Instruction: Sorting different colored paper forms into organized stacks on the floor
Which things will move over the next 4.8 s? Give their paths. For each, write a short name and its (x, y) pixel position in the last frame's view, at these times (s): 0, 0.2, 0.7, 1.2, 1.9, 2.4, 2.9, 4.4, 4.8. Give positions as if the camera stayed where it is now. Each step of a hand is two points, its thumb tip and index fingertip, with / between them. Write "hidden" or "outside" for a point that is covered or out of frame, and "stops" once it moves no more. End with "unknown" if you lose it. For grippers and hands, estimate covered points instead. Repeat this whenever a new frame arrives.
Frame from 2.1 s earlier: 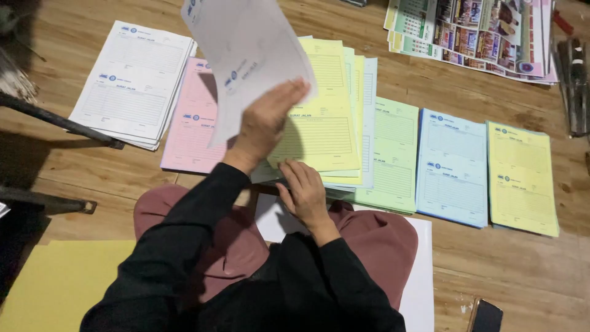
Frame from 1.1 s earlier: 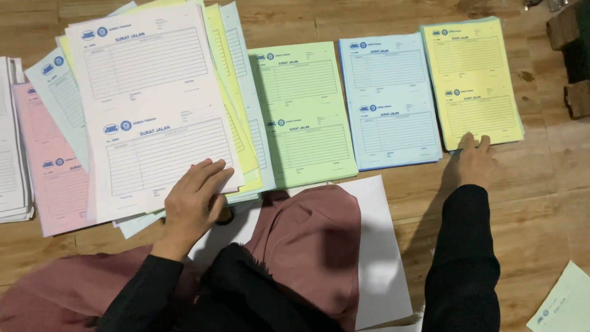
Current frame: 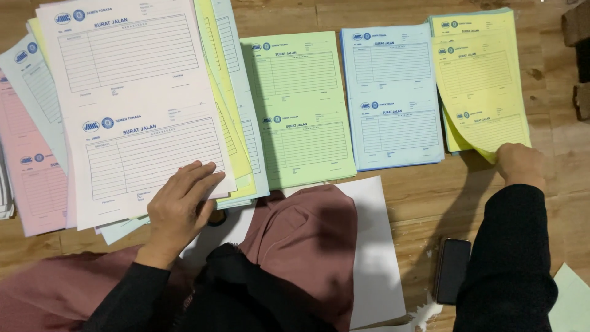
yellow form with blue and green copies: (481, 100) (481, 105) (504, 84) (422, 133) (426, 148) (341, 123) (333, 123) (331, 72) (168, 61)
left hand: (208, 189)/(219, 174) (208, 190)/(219, 175) (207, 193)/(218, 177) (206, 202)/(214, 186) (205, 248)/(205, 232) (226, 279)/(239, 266) (226, 268)/(234, 253) (225, 265)/(230, 255) (218, 277)/(224, 263)
right hand: (509, 161)/(507, 165) (509, 162)/(513, 162) (478, 110)/(463, 110) (377, 179)/(373, 171) (381, 175)/(385, 173) (271, 173)/(266, 173) (275, 207)/(276, 187) (332, 127)/(343, 121) (67, 207)/(43, 206)

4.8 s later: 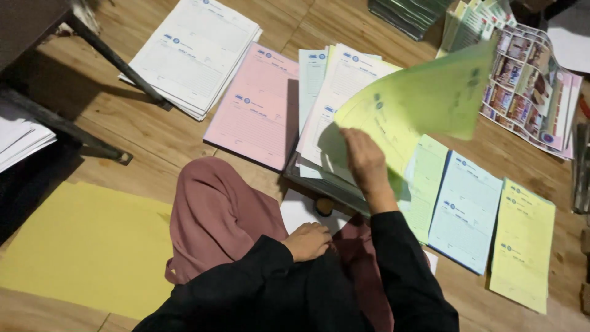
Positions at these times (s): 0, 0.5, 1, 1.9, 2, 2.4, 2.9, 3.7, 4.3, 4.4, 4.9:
yellow form with blue and green copies: (410, 106) (371, 122) (371, 122) (371, 122) (371, 122) (368, 124) (367, 123) (368, 125) (373, 127) (375, 124) (365, 128)
thick stack of mixed-color forms: (343, 129) (343, 129) (343, 129) (343, 129) (343, 129) (362, 129) (363, 128) (364, 130) (369, 131) (372, 127) (362, 132)
left hand: (329, 246)/(329, 240) (271, 172)/(274, 162) (318, 228)/(328, 198) (279, 139)/(278, 146) (285, 96)/(282, 101) (374, 61)/(342, 58) (337, 73)/(339, 73) (350, 64)/(329, 64) (337, 123)/(310, 119) (346, 136)/(318, 124) (368, 83)/(341, 71)
right hand: (351, 139)/(341, 130) (300, 215)/(299, 204) (330, 223)/(340, 204) (425, 197)/(415, 204) (445, 171)/(442, 168) (426, 103)/(428, 107) (429, 133)/(422, 128) (438, 116)/(439, 121) (419, 177)/(426, 178) (403, 168)/(412, 169) (414, 113)/(427, 118)

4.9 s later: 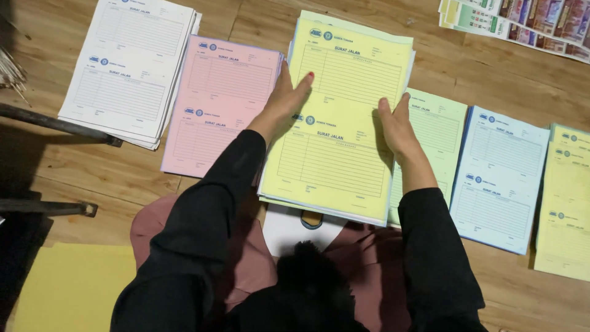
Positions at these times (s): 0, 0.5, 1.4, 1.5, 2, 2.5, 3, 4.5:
white form with pink copy: (128, 67) (128, 67) (128, 67) (128, 67) (128, 67) (128, 67) (128, 67) (132, 79)
left hand: (312, 74)/(281, 59) (340, 189)/(377, 163) (276, 180)/(254, 151) (268, 180)/(257, 154) (233, 190)/(219, 160) (299, 240)/(308, 220) (284, 239)/(279, 234) (111, 134)/(117, 137)
right hand: (385, 99)/(410, 95) (351, 23)/(367, 35) (359, 204)/(388, 185) (364, 206)/(390, 187) (374, 241)/(409, 229) (308, 247)/(315, 224) (309, 247)/(318, 244) (304, 241)/(309, 240)

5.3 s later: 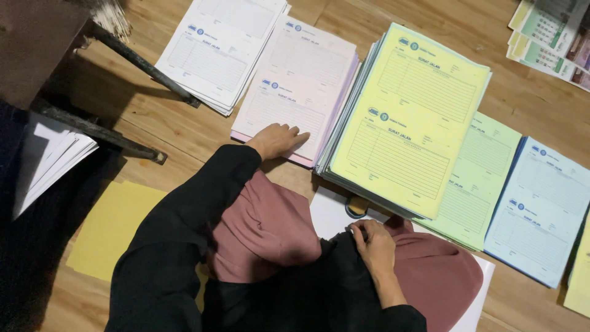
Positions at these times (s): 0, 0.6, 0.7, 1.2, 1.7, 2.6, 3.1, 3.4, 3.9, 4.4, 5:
white form with pink copy: (297, 88) (296, 90) (295, 90) (302, 78) (291, 85) (283, 85) (284, 85) (284, 54) (419, 117) (414, 117) (409, 117)
left hand: (287, 143)/(307, 133) (277, 152)/(309, 137) (284, 142)/(312, 135) (276, 131)/(311, 119) (286, 132)/(280, 130) (287, 144)/(293, 141) (284, 125)/(278, 130) (265, 75)/(250, 59) (441, 190)/(478, 195) (421, 192)/(462, 202) (437, 195)/(469, 198)
right hand: (354, 228)/(355, 228) (355, 230)/(359, 231) (357, 230)/(357, 230) (358, 228)/(358, 228) (356, 233)/(357, 233) (356, 232)/(359, 232) (357, 234)/(360, 234) (359, 233)/(361, 234) (388, 243)/(389, 244) (580, 297)/outside outside

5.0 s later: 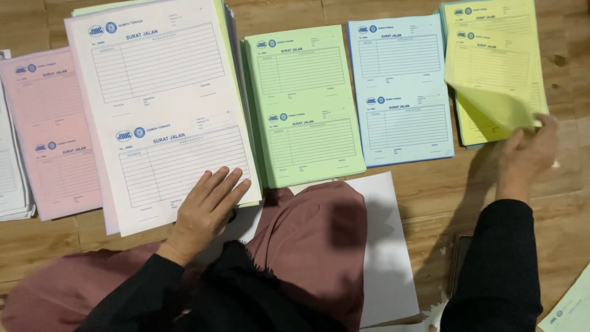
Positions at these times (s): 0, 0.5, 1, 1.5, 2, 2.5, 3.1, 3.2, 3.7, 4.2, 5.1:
yellow form with blue and green copies: (496, 83) (428, 94) (415, 115) (402, 77) (319, 114) (315, 113) (316, 107) (319, 104) (311, 106) (325, 106) (110, 163)
white form with pink copy: (11, 157) (11, 157) (11, 157) (11, 157) (11, 157) (11, 157) outside outside (82, 119) (70, 137) outside
left hand: (225, 194)/(247, 182) (229, 204)/(245, 188) (224, 207)/(238, 193) (216, 256)/(219, 234) (170, 296)/(166, 289) (13, 215)/outside outside outside (108, 193)/(111, 189) (99, 196)/(102, 199) outside
right hand: (524, 132)/(537, 117) (389, 147)/(391, 147) (388, 179)/(391, 171) (412, 116)/(425, 98) (307, 167)/(278, 160) (307, 167)/(301, 172) (309, 172)/(321, 166) (321, 172)/(319, 151) (307, 163)/(311, 155) (350, 142)/(355, 143) (130, 237)/(103, 222)

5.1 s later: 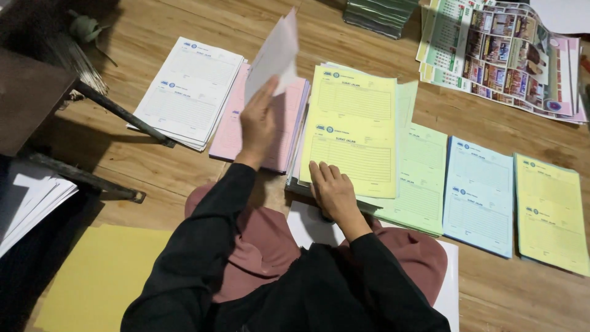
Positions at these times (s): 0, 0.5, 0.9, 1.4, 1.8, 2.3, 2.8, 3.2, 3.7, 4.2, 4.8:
white form with pink copy: (274, 60) (347, 126) stops
yellow form with blue and green copies: (553, 214) (553, 214) (553, 214) (547, 213) (548, 227) (512, 202) (487, 205) (491, 174) (436, 174) (448, 186) (448, 182)
white form sheet: (187, 89) (187, 89) (187, 89) (187, 89) (187, 89) (187, 89) (187, 89) (187, 89) (187, 89) (187, 89) (192, 102)
left hand: (266, 104)/(277, 82) (360, 193)/(377, 183) (391, 252)/(411, 235) (384, 287)/(413, 272) (405, 274)/(418, 267) (392, 283)/(418, 270) (392, 284)/(417, 271) (386, 282)/(412, 273) (285, 180)/(277, 182) (176, 138)/(178, 126) (170, 131)/(175, 134)
right hand: (313, 183)/(312, 164) (409, 217)/(409, 211) (495, 259)/(500, 256) (535, 261)/(545, 245) (556, 266)/(553, 265) (495, 213)/(490, 209) (474, 242)/(473, 233) (510, 189)/(502, 182) (399, 219)/(400, 216) (422, 224)/(422, 227) (415, 219)/(416, 211)

